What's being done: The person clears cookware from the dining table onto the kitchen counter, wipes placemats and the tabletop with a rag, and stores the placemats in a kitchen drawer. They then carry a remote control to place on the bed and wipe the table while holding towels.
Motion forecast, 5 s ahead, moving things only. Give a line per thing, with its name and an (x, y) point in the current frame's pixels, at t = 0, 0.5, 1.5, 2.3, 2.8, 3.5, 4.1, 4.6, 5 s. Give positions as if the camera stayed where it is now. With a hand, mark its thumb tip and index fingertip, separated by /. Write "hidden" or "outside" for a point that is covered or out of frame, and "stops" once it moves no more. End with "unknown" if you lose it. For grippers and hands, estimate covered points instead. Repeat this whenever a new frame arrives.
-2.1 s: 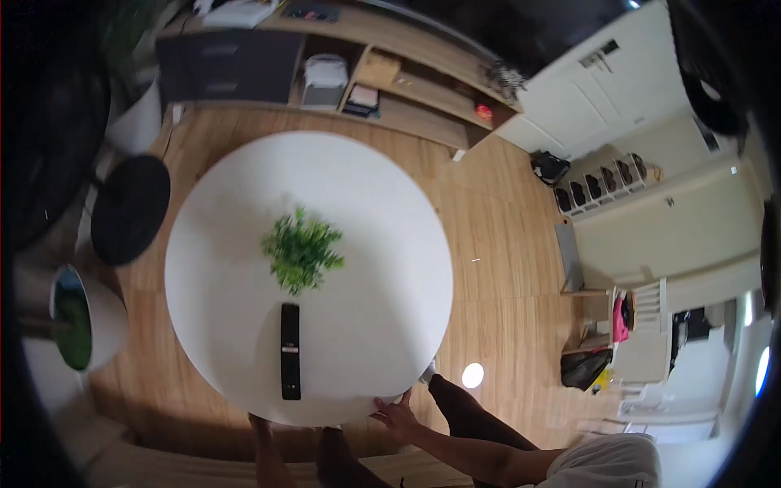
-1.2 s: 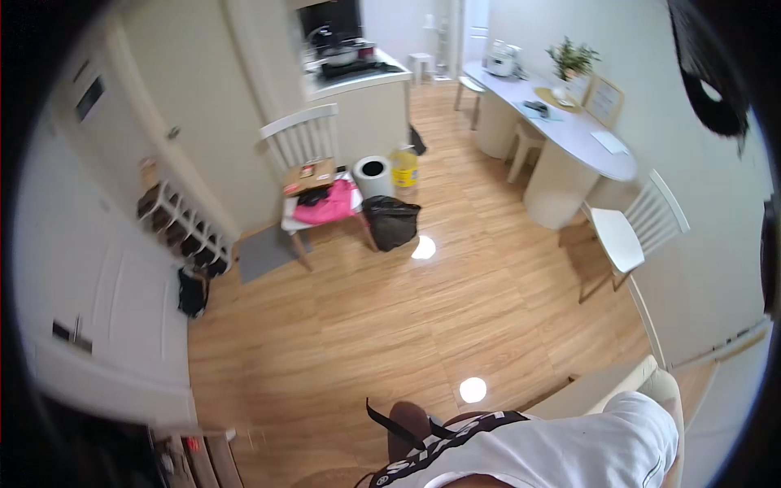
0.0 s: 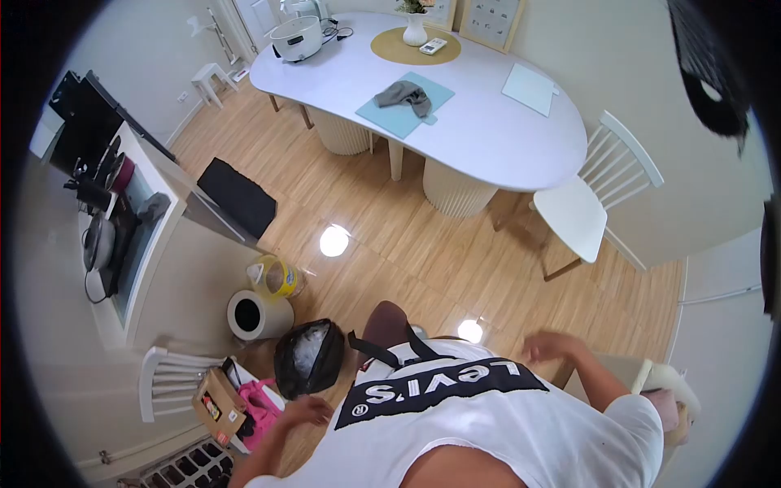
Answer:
gray rag: (404, 96) (393, 91) (400, 105) (373, 114) (413, 100) (421, 114) (433, 108) (402, 104) (377, 111)
teal plastic placemat: (405, 105) (405, 105) (407, 104) (406, 103) (423, 107) (425, 113) (416, 109) (406, 104) (407, 105)
left hand: (324, 407)/(325, 406) (391, 124)/(371, 132) (395, 122)/(378, 126) (395, 119)/(376, 126) (390, 119)/(379, 126) (389, 127)/(379, 134) stops
right hand: (526, 357)/(519, 349) (396, 87)/(389, 80) (405, 88)/(404, 87) (379, 96)/(377, 96) (411, 92)/(412, 90) (420, 101)/(419, 98) (429, 95)/(423, 93) (400, 90)/(393, 89) (377, 97)/(372, 97)

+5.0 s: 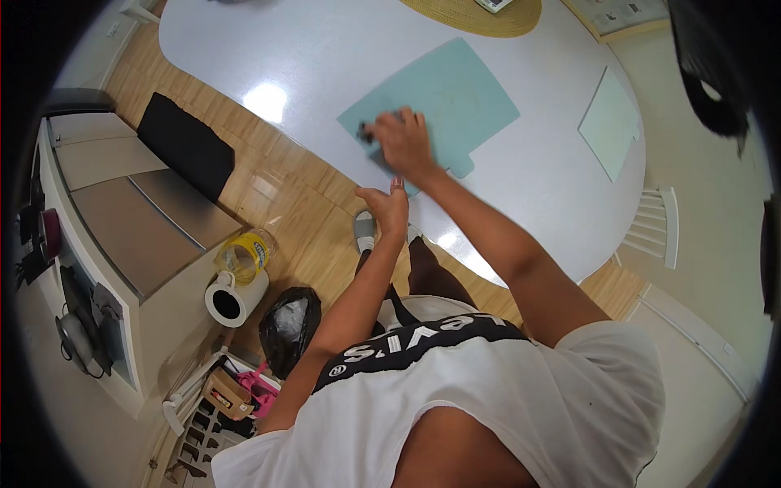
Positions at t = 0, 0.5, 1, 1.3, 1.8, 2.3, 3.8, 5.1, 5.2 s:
gray rag: (376, 137) (413, 144) (622, 149) (618, 150) (581, 150) (427, 145) (632, 114) (569, 21) (565, 19)
teal plastic placemat: (430, 116) (438, 116) (433, 113) (433, 113) (433, 113) (433, 113) (437, 114) (425, 146) (429, 151)
pale mint plastic placemat: (610, 123) (610, 123) (610, 123) (610, 123) (571, 123) (455, 131) (436, 120) (409, 156) (413, 162)
left hand: (394, 177)/(372, 180) (398, 174)/(374, 173) (464, 153)/(455, 128) (588, 123)/(585, 109) (555, 136)/(549, 121) (403, 165)/(390, 142) (402, 138)/(369, 125) (386, 208)/(371, 197) (386, 216)/(374, 199)
right hand: (379, 130)/(369, 128) (419, 122)/(409, 121) (625, 135)/(635, 144) (613, 143)/(629, 146) (569, 159)/(584, 146) (442, 147)/(433, 139) (631, 121)/(635, 115) (566, 29)/(570, 22) (568, 31)/(567, 23)

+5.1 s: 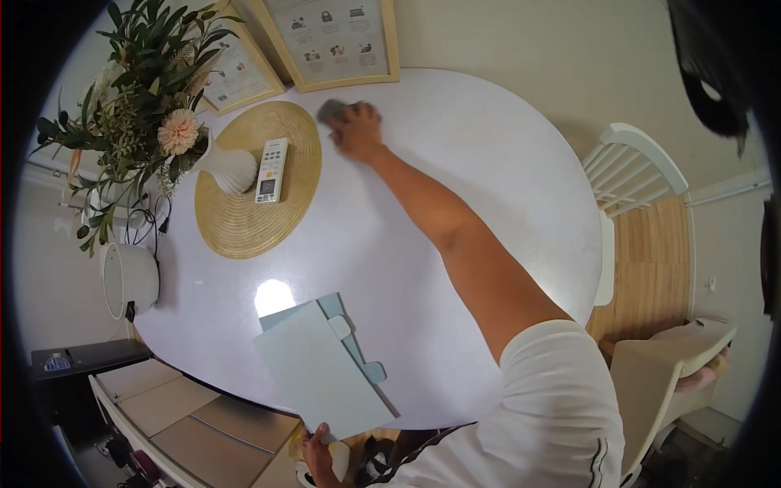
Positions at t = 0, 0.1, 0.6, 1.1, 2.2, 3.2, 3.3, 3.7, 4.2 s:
gray rag: (337, 115) (335, 116) (577, 227) (310, 418) (487, 177) (583, 224) (582, 206) (607, 311) (549, 124)
teal plastic placemat: (330, 354) (336, 355) (342, 398) (279, 464) (327, 361) stops
pale mint plastic placemat: (321, 372) (328, 374) (338, 421) (291, 484) (329, 380) (335, 376) stops
clear plastic table cover: (360, 244) (360, 244) (360, 244) (360, 244) (360, 244) (360, 244) (360, 244) (492, 267) (483, 258)
left hand: (322, 423)/(313, 417) (326, 429)/(316, 417) (345, 471)/(332, 449) outside (344, 422)/(327, 409) (579, 332)/(584, 313) (578, 330)/(584, 309) (584, 325)/(591, 298) (596, 345)/(613, 306)
right hand: (342, 127)/(341, 112) (348, 125)/(342, 115) (561, 229)/(565, 211) (334, 418)/(315, 419) (491, 190)/(482, 175) (596, 230)/(587, 225) (594, 217)/(585, 211) (609, 299)/(601, 296) (552, 116)/(553, 112)

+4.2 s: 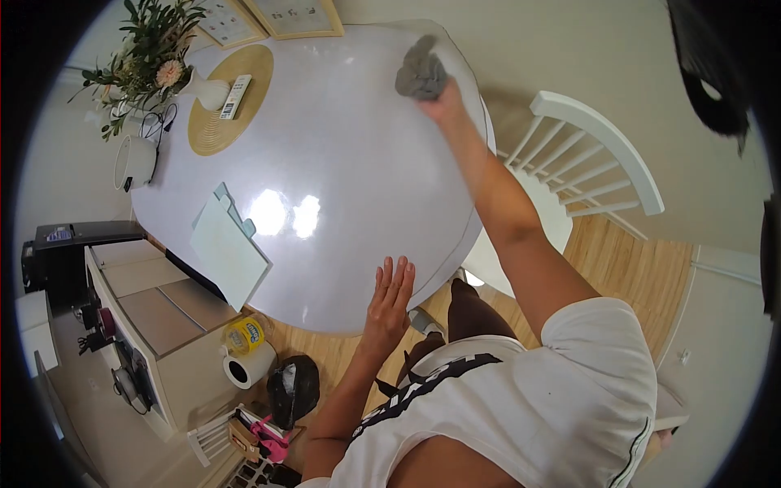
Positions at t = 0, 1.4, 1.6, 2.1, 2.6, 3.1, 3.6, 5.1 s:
gray rag: (421, 73) (382, 249) (460, 110) (484, 180) (305, 70) (366, 64) (244, 152) (229, 153)
clear plastic table cover: (311, 177) (296, 132) (318, 155) (323, 166) stops
round gold woven placemat: (231, 100) (231, 100) (231, 100) (231, 100) (231, 100) (230, 102) (232, 100) (216, 125)
white vase with flowers: (209, 93) (209, 93) (209, 93) (209, 93) (209, 93) (208, 93) (213, 92) (195, 122)
white remote control: (236, 96) (236, 96) (236, 96) (236, 96) (236, 96) (234, 98) (241, 96) (221, 125)
left hand: (392, 297)/(409, 260) (304, 272)/(303, 255) (345, 271)/(345, 247) (425, 281)/(432, 260) (424, 260)/(419, 238) (199, 144)/(200, 146) (205, 138)/(205, 139) (185, 163)/(187, 156)
right hand: (431, 67)/(424, 61) (401, 227)/(383, 231) (468, 126)/(452, 117) (481, 193)/(466, 181) (308, 71)/(297, 66) (351, 67)/(357, 53) (252, 161)/(241, 152) (234, 160)/(222, 155)

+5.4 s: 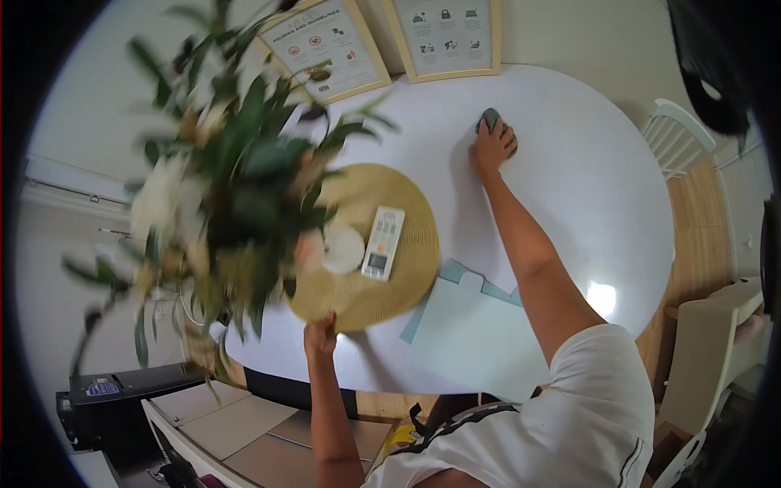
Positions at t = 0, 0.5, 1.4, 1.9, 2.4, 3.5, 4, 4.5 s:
gray rag: (493, 128) (313, 154) (486, 122) (567, 83) (454, 192) (500, 191) (490, 187) (366, 94)
round gold woven placemat: (361, 248) (359, 273) stops
white vase with flowers: (338, 248) (330, 287) (358, 214) stops
white remote control: (383, 243) (377, 293) (380, 269) stops
framed Home Rules sign: (444, 33) (444, 33) (444, 33) (453, 14) (463, 12) (467, 23) stops
framed policies and guidelines sign: (325, 51) (325, 51) (325, 51) (325, 51) (325, 51) (325, 48) (257, 83) (256, 84)
left hand: (328, 309)/(322, 297) (323, 340)/(322, 334) (418, 63)/(397, 59) (412, 14)/(408, 16) (423, 13)/(419, 13) (378, 58)/(343, 51) (304, 81)/(272, 86) (365, 70)/(346, 75)
right hand: (481, 133)/(481, 119) (324, 164)/(313, 161) (509, 125)/(499, 116) (555, 92)/(558, 76) (482, 190)/(477, 192) (512, 193)/(502, 191) (500, 186)/(485, 183) (365, 98)/(356, 94)

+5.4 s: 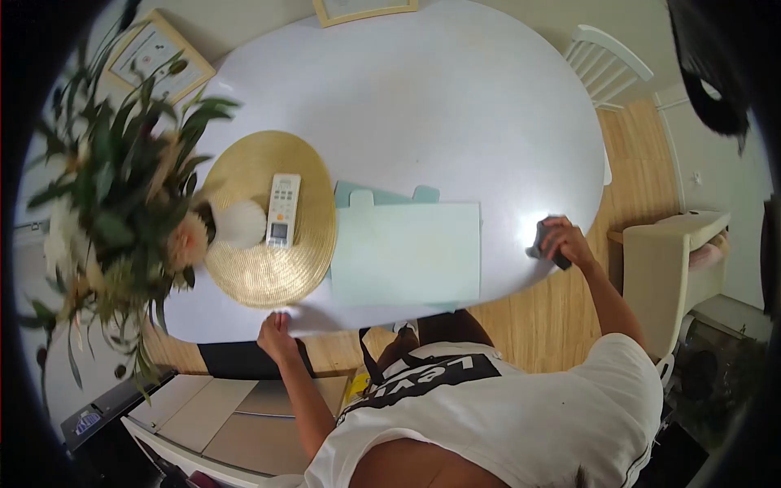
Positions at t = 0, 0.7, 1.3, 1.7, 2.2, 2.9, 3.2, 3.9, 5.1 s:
gray rag: (550, 244) (489, 144) (489, 144) (489, 144) (489, 144) (467, 142) (434, 174) (479, 226) (149, 380)
teal plastic placemat: (395, 232) (395, 232) (395, 232) (395, 232) (395, 232) (403, 242) (401, 276) (318, 396) (167, 404)
pale mint plastic placemat: (406, 253) (406, 253) (406, 253) (406, 253) (406, 253) (408, 260) (412, 288) (326, 416) (160, 406)
round gold woven placemat: (269, 218) (268, 218) (268, 209) (284, 138) (287, 126) (279, 119) stops
white vase with flowers: (238, 226) (241, 225) (241, 216) (259, 129) (258, 114) (257, 113) (257, 113) (257, 113) hidden
white remote control: (283, 211) (283, 211) (280, 200) (305, 126) (304, 114) (302, 115) (302, 115) (302, 115) hidden
left hand: (271, 307)/(272, 310) (256, 294)/(255, 293) (257, 288)/(251, 281) (252, 207)/(248, 202) (264, 186)/(267, 188) (374, 269)/(323, 256) (376, 312)/(329, 316) (313, 457)/(300, 448) (185, 455)/(185, 440)
right hand: (563, 247)/(552, 252) (384, 145)/(390, 139) (300, 161)/(306, 155) (330, 95)/(330, 94) (348, 97)/(356, 95) (450, 143)/(436, 131) (432, 187)/(408, 182) (453, 226)/(456, 204) (155, 410)/(152, 402)

